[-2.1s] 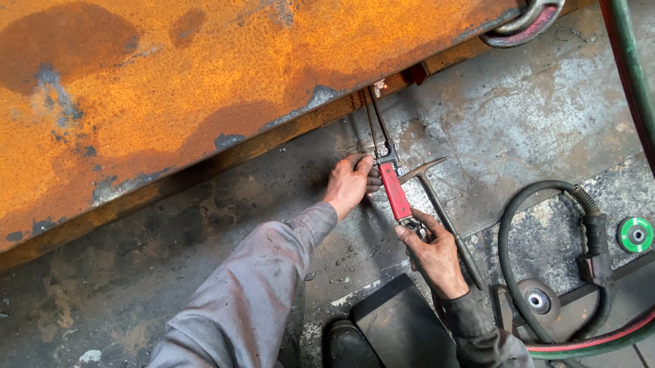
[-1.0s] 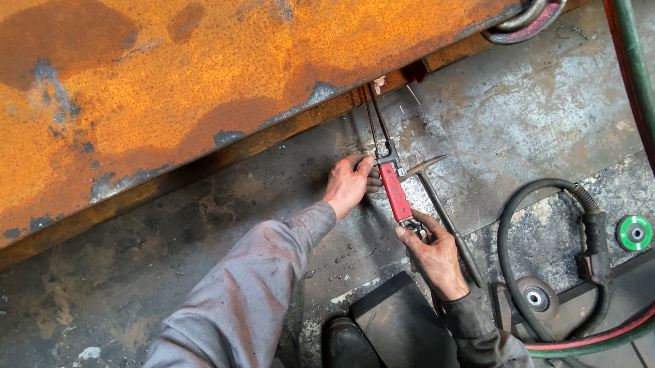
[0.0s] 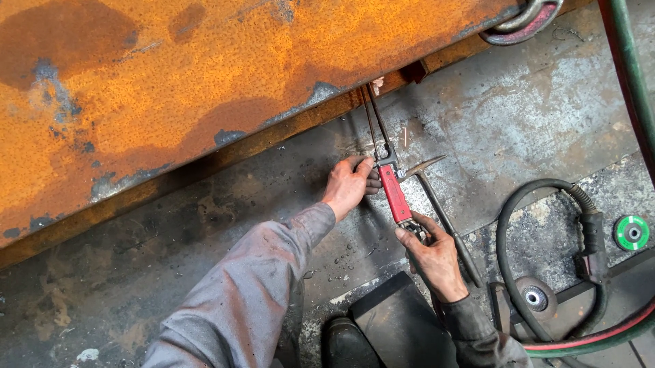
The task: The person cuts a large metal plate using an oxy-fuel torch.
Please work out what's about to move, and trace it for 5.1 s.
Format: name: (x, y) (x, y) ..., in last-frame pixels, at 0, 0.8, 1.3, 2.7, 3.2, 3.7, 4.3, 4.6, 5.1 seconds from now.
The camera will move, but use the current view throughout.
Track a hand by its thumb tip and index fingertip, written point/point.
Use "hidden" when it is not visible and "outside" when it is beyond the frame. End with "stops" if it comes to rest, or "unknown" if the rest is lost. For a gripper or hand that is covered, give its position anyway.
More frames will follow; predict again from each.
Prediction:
left hand: (370, 159)/(371, 159) (371, 160)/(372, 160) (372, 160)/(373, 160) (371, 170)/(361, 167) (371, 172)/(363, 169) stops

